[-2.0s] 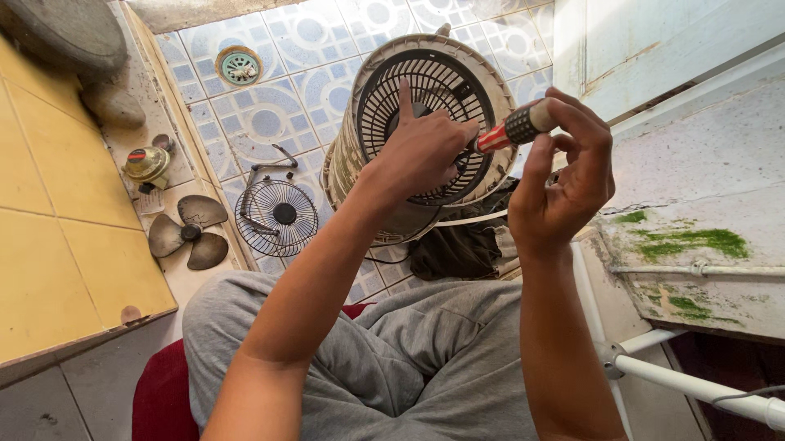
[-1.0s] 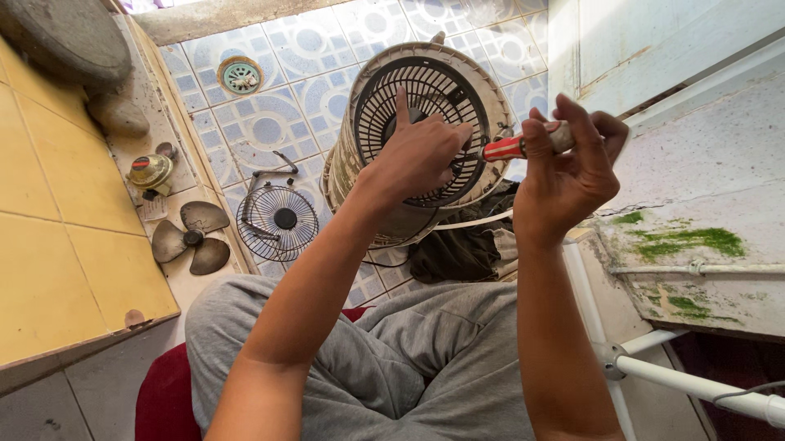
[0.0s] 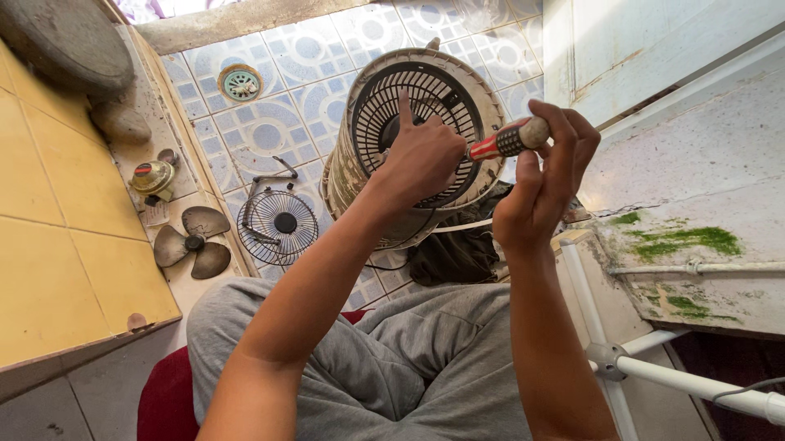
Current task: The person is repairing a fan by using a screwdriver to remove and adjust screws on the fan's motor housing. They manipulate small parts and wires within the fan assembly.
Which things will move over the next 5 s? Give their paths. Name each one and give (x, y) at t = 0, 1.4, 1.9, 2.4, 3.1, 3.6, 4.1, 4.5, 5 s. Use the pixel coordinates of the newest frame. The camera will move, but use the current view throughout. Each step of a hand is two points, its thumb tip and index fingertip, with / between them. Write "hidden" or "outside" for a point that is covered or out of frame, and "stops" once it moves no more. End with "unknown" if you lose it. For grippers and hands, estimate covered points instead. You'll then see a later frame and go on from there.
red and black screwdriver: (504, 142) (507, 125) (512, 128) (502, 119) (509, 110) (542, 90) (677, 142) (527, 187) (497, 211)
small dark flat link piece: hidden hidden hidden hidden hidden hidden hidden (480, 160) (456, 189)
left hand: (440, 162)/(440, 164) (443, 170)/(439, 162) (448, 171)/(441, 160) (447, 167)/(445, 157) (451, 167)/(450, 155) (465, 147)/(469, 139) (466, 136)/(470, 126) (470, 166)/(476, 158) (449, 188)/(450, 180)
right hand: (532, 147)/(534, 111) (513, 119)/(534, 84) (523, 121)/(546, 71) (492, 118)/(547, 62) (508, 111)/(555, 59) (545, 89)/(620, 41) (711, 136)/outside (485, 178)/(490, 152) (461, 194)/(465, 183)

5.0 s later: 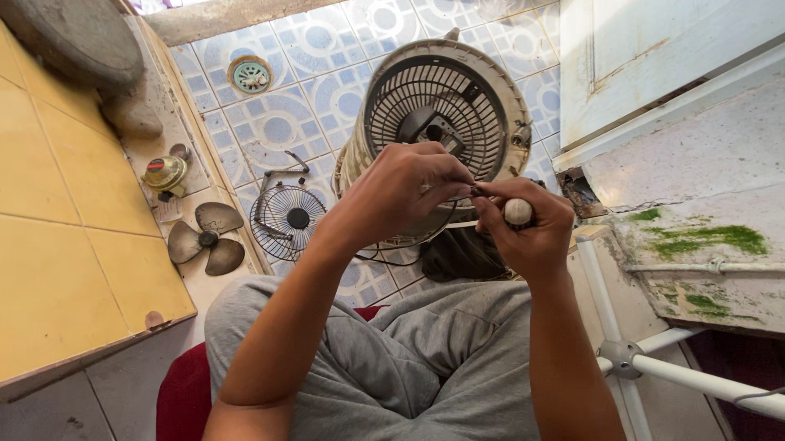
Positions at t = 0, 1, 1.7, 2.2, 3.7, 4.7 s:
red and black screwdriver: (516, 214) (542, 231) (551, 243) (548, 244) (532, 230) (524, 151)
small dark flat link piece: (475, 191) (497, 194) (516, 201) (520, 204) (531, 178) hidden
left hand: (468, 191)/(468, 182) (479, 191)/(486, 175) (492, 205)/(502, 196) (495, 208)/(504, 199) (447, 174)/(437, 199) (383, 152)/(373, 89)
right hand: (479, 196)/(483, 185) (516, 204)/(516, 207) (538, 210)/(534, 201) (541, 210)/(534, 203) (531, 182)/(531, 188) (484, 159)/(506, 135)

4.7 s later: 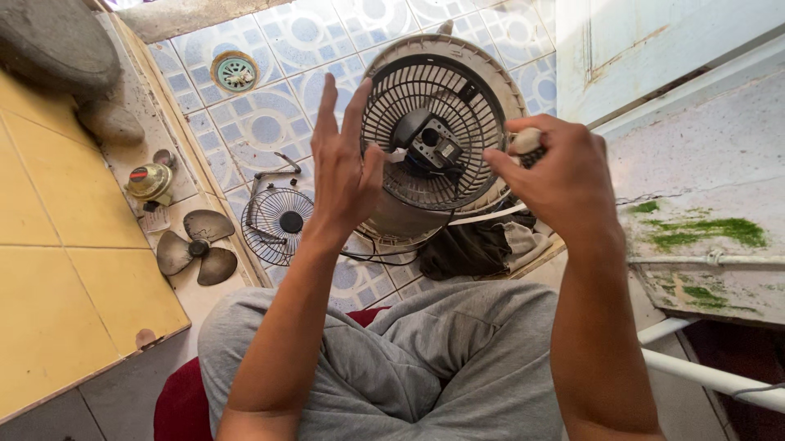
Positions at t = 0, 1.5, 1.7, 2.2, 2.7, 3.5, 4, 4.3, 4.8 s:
red and black screwdriver: (525, 147) (457, 133) (479, 132) (491, 128) (489, 117) (503, 130) (500, 136) (495, 132) (486, 109)
black fan housing with grille: (429, 132) (406, 136) (408, 136) (413, 141) stops
square metal fan motor: (434, 145) (424, 132) (439, 145) (444, 145) (445, 135) (449, 130) stops
left hand: (376, 149)/(364, 82) (372, 157)/(344, 82) (368, 155)/(345, 80) (366, 155)/(356, 82) (372, 157)/(353, 87) stops
right hand: (484, 156)/(505, 130) (427, 155)/(444, 131) (444, 144)/(452, 128) (456, 142)/(451, 122) (463, 117)/(466, 99) (462, 131)/(472, 120) (477, 150)/(470, 124) (471, 138)/(460, 121) (451, 113)/(464, 102)

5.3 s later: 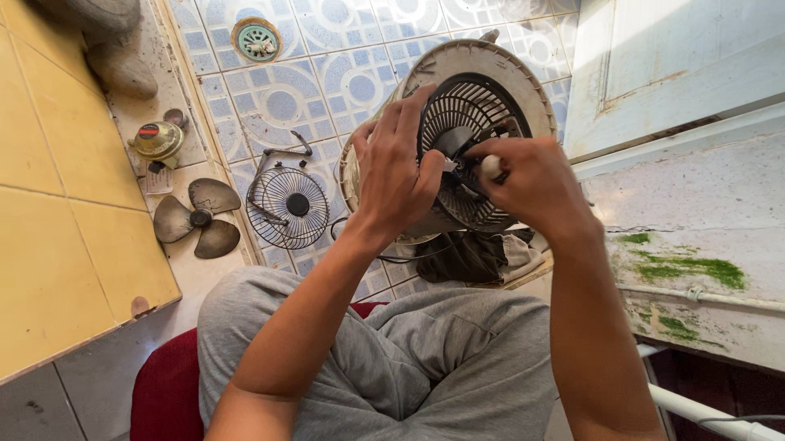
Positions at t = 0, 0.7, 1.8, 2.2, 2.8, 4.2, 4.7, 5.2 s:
red and black screwdriver: (494, 170) (531, 162) (585, 208) (594, 214) (621, 245) (569, 207) (611, 308) (615, 311)
black fan housing with grille: (464, 152) (462, 151) (470, 153) (479, 142) stops
small gray metal bracket: hidden hidden (541, 164) (557, 173) (586, 197) (554, 206) (592, 235) (593, 231)
left hand: (432, 156)/(428, 87) (417, 148)/(430, 82) (470, 155)/(468, 149) (509, 162)/(503, 146) (510, 171)/(493, 214) (560, 221)/(565, 199) (585, 247)/(594, 226) (570, 232)/(584, 214)
right hand: (480, 171)/(472, 153) (499, 153)/(502, 139) (555, 169)/(561, 170) (573, 171)/(562, 181) (599, 197)/(590, 212) (556, 194)/(558, 191) (633, 274)/(630, 262) (661, 272)/(643, 260)

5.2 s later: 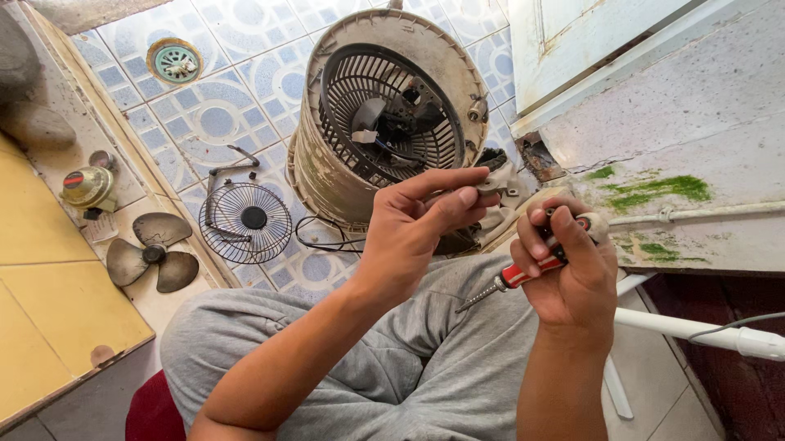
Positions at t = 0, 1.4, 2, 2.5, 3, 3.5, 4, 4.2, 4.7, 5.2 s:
red and black screwdriver: (535, 262) (538, 257) (550, 253) (512, 227) (465, 222) (461, 226) (463, 225) (464, 224) (471, 218) (471, 214)
small gray metal bracket: (489, 187) (506, 207) (511, 215) (356, 150) (344, 120) (345, 137) (346, 141) (347, 138) (352, 123) (355, 122)
left hand: (465, 194)/(478, 172) (484, 213)/(498, 195) (497, 229)/(503, 211) (352, 154)/(357, 151) (356, 140)/(349, 116) (356, 151)/(349, 129) (359, 155)/(351, 134) (360, 154)/(355, 133) (375, 135)/(364, 117) (353, 145)/(363, 117)
right hand: (570, 213)/(553, 204) (534, 222)/(540, 207) (526, 222)/(538, 210) (469, 215)/(474, 203) (421, 213)/(424, 195) (416, 220)/(422, 203) (417, 220)/(424, 202) (418, 218)/(423, 201) (426, 210)/(432, 194) (428, 207)/(432, 192)

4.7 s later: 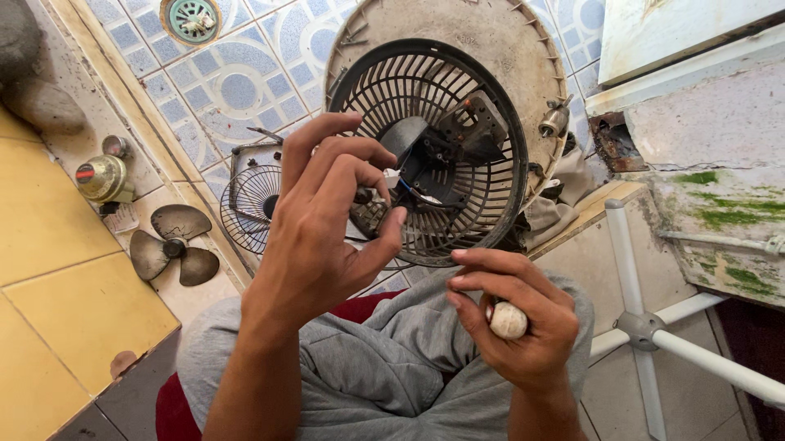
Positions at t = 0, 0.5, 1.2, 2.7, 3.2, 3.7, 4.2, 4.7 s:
red and black screwdriver: (505, 320) (507, 316) (508, 313) (476, 320) (477, 318) (482, 316) (502, 322) (515, 318)
black fan housing with grille: (426, 152) (424, 156) (418, 157) (414, 165) (400, 172) (399, 172) (392, 181) (393, 183)
square metal fan motor: (476, 129) (474, 132) (465, 129) (467, 151) (449, 161) (446, 161) (440, 169) (441, 173)
small gray metal bracket: (368, 196) (370, 199) (364, 194) (384, 162) (407, 194) (417, 205) (411, 204) (396, 209)
left hand: (397, 209)/(382, 193) (365, 229)/(381, 195) (369, 220)/(372, 184) (385, 182)/(377, 116) (413, 220)/(398, 180) (415, 226)/(412, 191) (416, 227)/(409, 179) (418, 229)/(409, 166)
right hand: (452, 292)/(462, 279) (455, 289)/(463, 276) (457, 285)/(465, 272) (423, 301)/(431, 286) (428, 294)/(433, 282) (433, 290)/(439, 276) (454, 292)/(463, 280) (476, 279)/(486, 265)

